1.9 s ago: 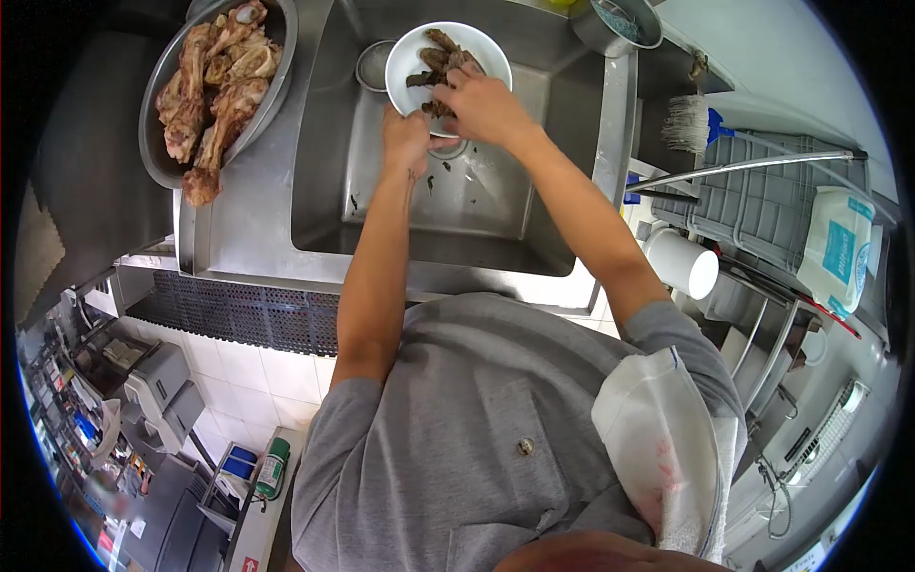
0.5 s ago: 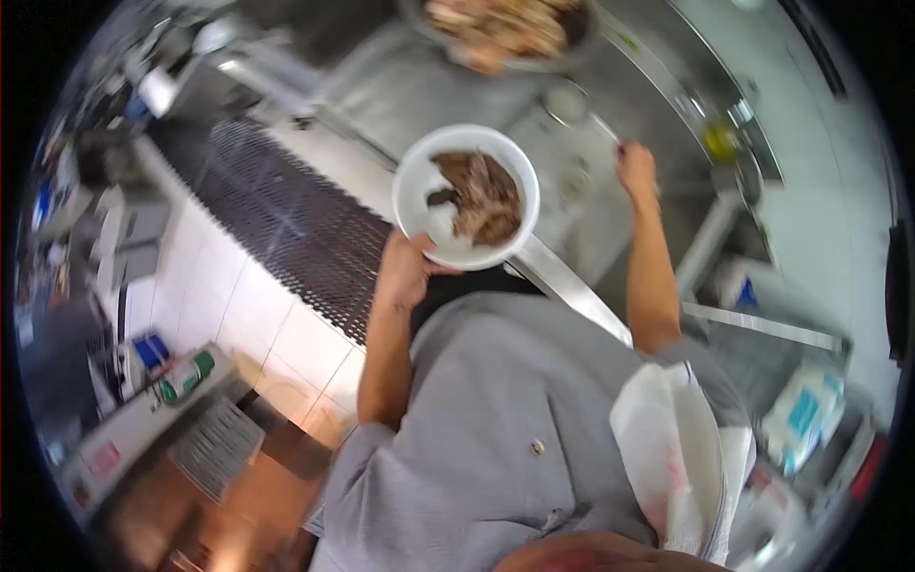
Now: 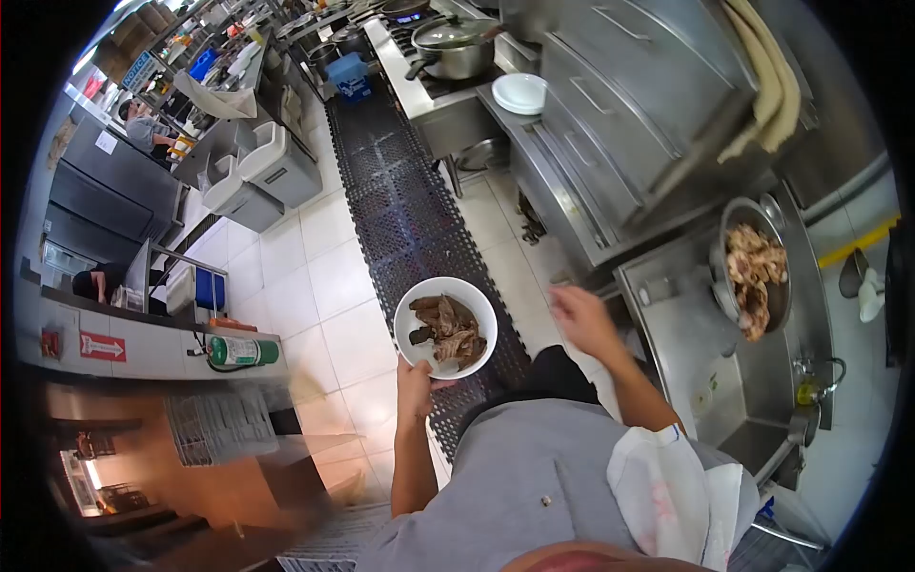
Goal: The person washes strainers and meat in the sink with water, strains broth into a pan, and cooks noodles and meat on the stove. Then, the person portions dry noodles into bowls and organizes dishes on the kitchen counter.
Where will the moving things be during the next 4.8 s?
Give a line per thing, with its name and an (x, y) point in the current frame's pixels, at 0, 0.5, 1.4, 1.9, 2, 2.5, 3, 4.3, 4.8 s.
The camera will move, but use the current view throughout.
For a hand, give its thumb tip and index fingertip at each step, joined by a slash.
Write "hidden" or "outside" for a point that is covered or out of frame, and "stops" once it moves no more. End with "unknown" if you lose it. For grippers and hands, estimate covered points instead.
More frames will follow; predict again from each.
plain white round bowl: (445, 327) (349, 168) (327, 29) outside outside (345, 2) (333, 10) (343, 7) (346, 7)
bunch of cooked meat pieces: (452, 329) (359, 188) (333, 47) outside outside (402, 8) (392, 1) stops
small dark meat piece: (420, 336) (333, 179) (337, 37) (342, 3) (345, 1) (338, 7) (327, 14) (334, 13) hidden
left hand: (431, 367)/(428, 341) (341, 188)/(339, 183) (316, 37)/(321, 36) (339, 3)/(344, 3) outside (335, 6)/(339, 7) (322, 14)/(326, 16) (332, 13)/(335, 13) (337, 12)/(340, 12)
right hand: (559, 312)/(556, 293) (345, 186)/(351, 168) (326, 44)/(327, 40) outside outside (400, 5)/(405, 1) (389, 22)/(392, 23) (349, 12)/(351, 10) (339, 19)/(340, 17)

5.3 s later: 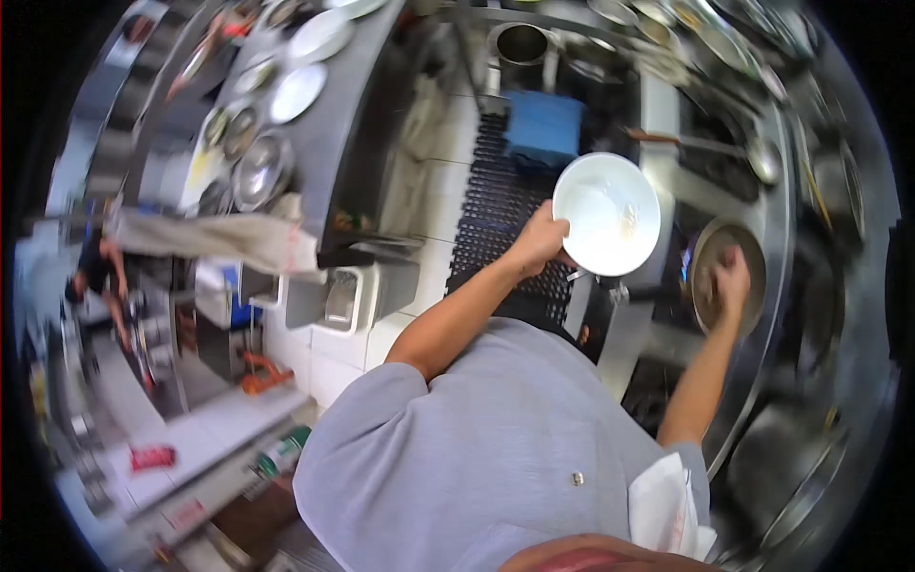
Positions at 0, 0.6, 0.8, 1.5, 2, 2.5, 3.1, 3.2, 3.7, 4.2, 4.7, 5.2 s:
plain white round bowl: (606, 213) (383, 142) (349, 139) (266, 288) (204, 303) (332, 99) (328, 86) (331, 88) (303, 91) (285, 81) (284, 79) hidden
white bowl with sauce streak: hidden hidden (324, 36) (324, 36) (324, 36) (317, 26) (322, 80) (326, 83) (305, 92) (284, 82) stops
left hand: (565, 224)/(573, 205) (345, 168)/(352, 152) (311, 162)/(324, 159) (266, 336)/(245, 337) (202, 333)/(183, 338) (323, 120)/(317, 123) (311, 100)/(319, 108) (322, 104)/(322, 109) (297, 100)/(295, 108) (281, 92)/(285, 97) (271, 97)/(287, 105) (318, 81)/(325, 86)
right hand: (719, 266)/(728, 247) (422, 131)/(430, 121) (384, 124)/(377, 120) (289, 240)/(286, 238) (339, 34)/(347, 38) (345, 10)/(346, 13) (343, 49)/(342, 47) (348, 52)/(347, 48) (308, 48)/(319, 58) (288, 59)/(295, 63) (293, 49)/(300, 62) (351, 46)/(352, 49)

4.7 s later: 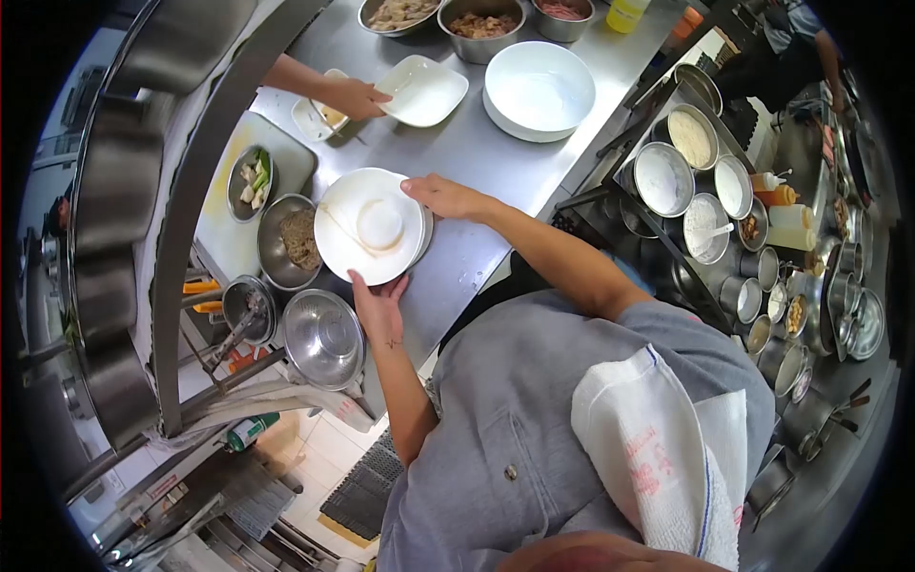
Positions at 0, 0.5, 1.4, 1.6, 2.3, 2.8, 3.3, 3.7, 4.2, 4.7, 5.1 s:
left hand: (351, 270)/(368, 262) (429, 302)/(435, 301) (471, 393)/(479, 372) (465, 395)/(471, 368) (450, 392)/(456, 366) (445, 384)/(450, 347) (453, 388)/(460, 354) (453, 386)/(460, 354) (454, 381)/(460, 350) (456, 377)/(462, 345) (460, 373)/(462, 336)
right hand: (402, 190)/(403, 193) (492, 246)/(489, 238) (538, 400)/(543, 399) (539, 392)/(546, 389) (541, 371)/(545, 368) (538, 367)/(545, 362) (538, 368)/(544, 363) (539, 365)/(546, 360) (540, 362)/(544, 357) (541, 357)/(547, 354) (544, 339)/(553, 328)

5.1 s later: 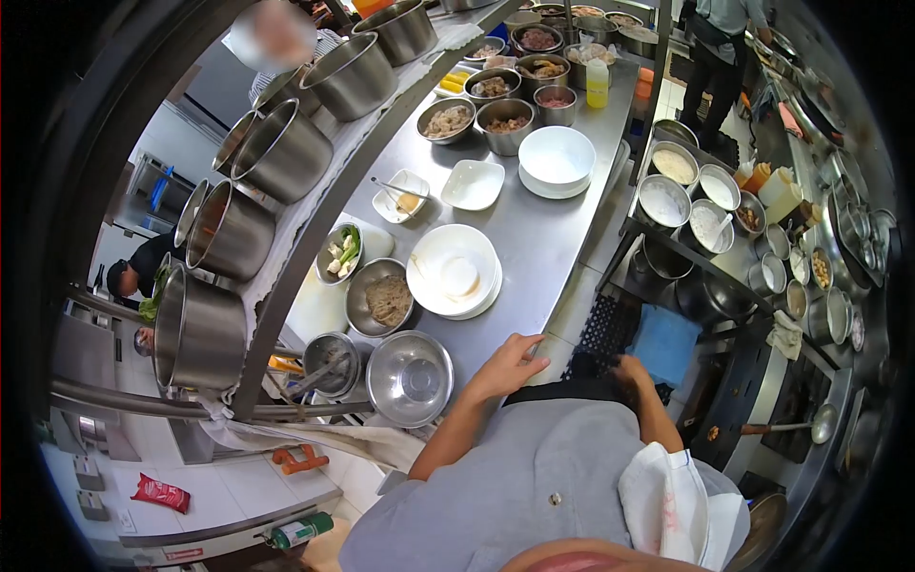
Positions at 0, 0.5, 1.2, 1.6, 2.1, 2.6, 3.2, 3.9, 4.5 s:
left hand: (547, 362)/(543, 337) (577, 340)/(566, 308) (579, 326)/(572, 305) (565, 335)/(561, 320) (325, 264)/(322, 264) (386, 307)/(377, 308) (367, 302)/(353, 295) (562, 387)/(557, 382) (551, 324)/(550, 315)
right hand: (612, 371)/(617, 362) (635, 262)/(622, 247) (643, 244)/(627, 233) (631, 379)/(635, 377) (626, 353)/(626, 353) (630, 428)/(632, 430) (617, 399)/(621, 397) (568, 323)/(574, 317) (573, 310)/(574, 311)

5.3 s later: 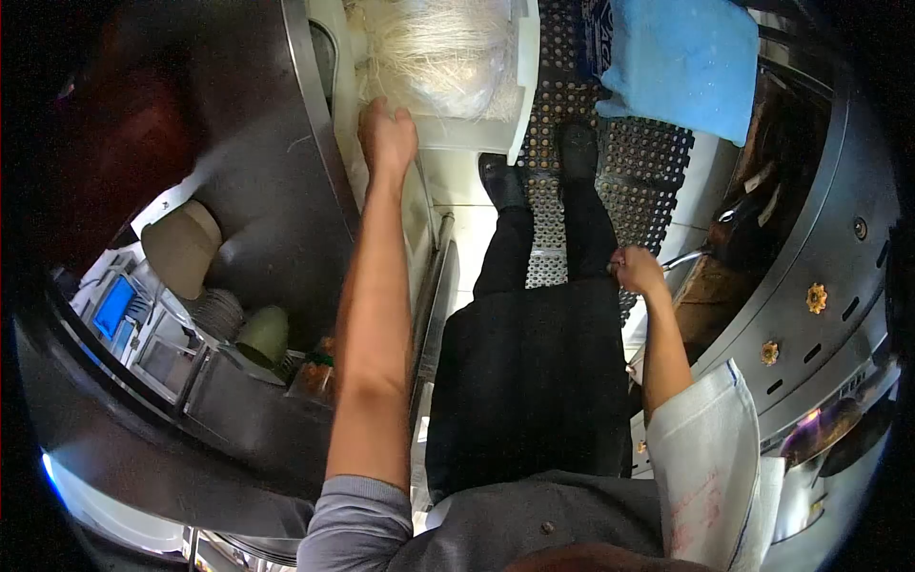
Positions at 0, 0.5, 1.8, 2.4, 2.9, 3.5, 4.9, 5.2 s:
bundle of dry white noodles: (443, 50) (442, 56) (437, 53) (433, 44) (432, 44) (425, 28) (452, 45) (448, 44)
left hand: (399, 106)/(379, 98) (408, 82)/(416, 88) (388, 67)/(411, 43) (413, 64)/(421, 55) (435, 61)/(431, 76) (441, 55)/(397, 62) (381, 16)/(392, 17) (439, 74)/(448, 80)
right hand: (597, 260)/(605, 234) (472, 91)/(459, 82) (481, 100)/(454, 79) (445, 29)/(447, 39) (427, 41)/(443, 46) outside (495, 104)/(499, 72) (475, 81)/(492, 72)

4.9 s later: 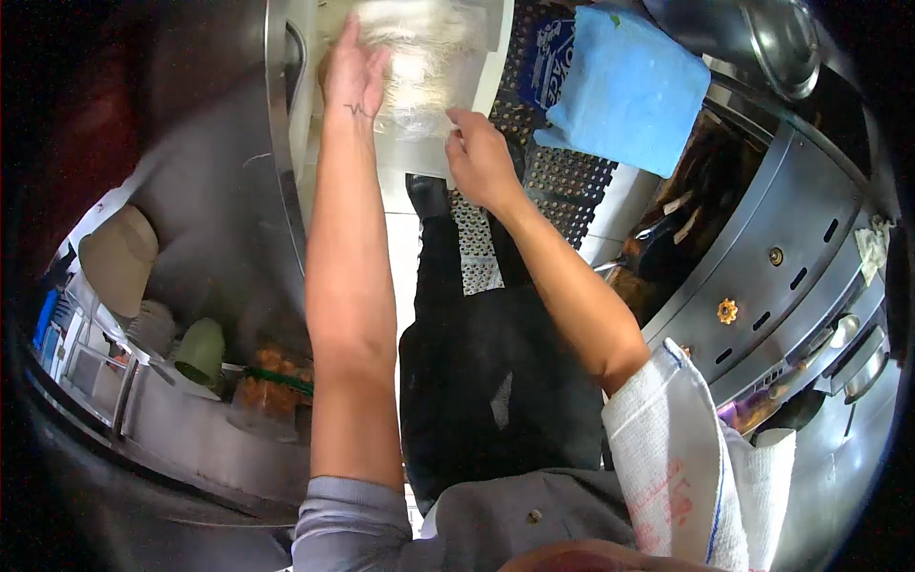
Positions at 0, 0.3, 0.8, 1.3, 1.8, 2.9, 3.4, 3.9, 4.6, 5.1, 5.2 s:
bundle of dry white noodles: (417, 69) (410, 63) (400, 69) (419, 103) (462, 108) (405, 49) (456, 104) hidden hidden hidden hidden
left hand: (355, 28)/(364, 29) (396, 94)/(402, 101) (375, 104)/(379, 110) (405, 110)/(417, 105) (365, 143)/(422, 148) (365, 45)/(350, 50) (405, 290)/(380, 279) unknown
right hand: (450, 135)/(458, 103) (430, 105)/(445, 96) (409, 82)/(439, 86) (427, 146)/(443, 113) (519, 116)/(514, 99) (432, 117)/(432, 73) (479, 145)/(478, 106) unknown

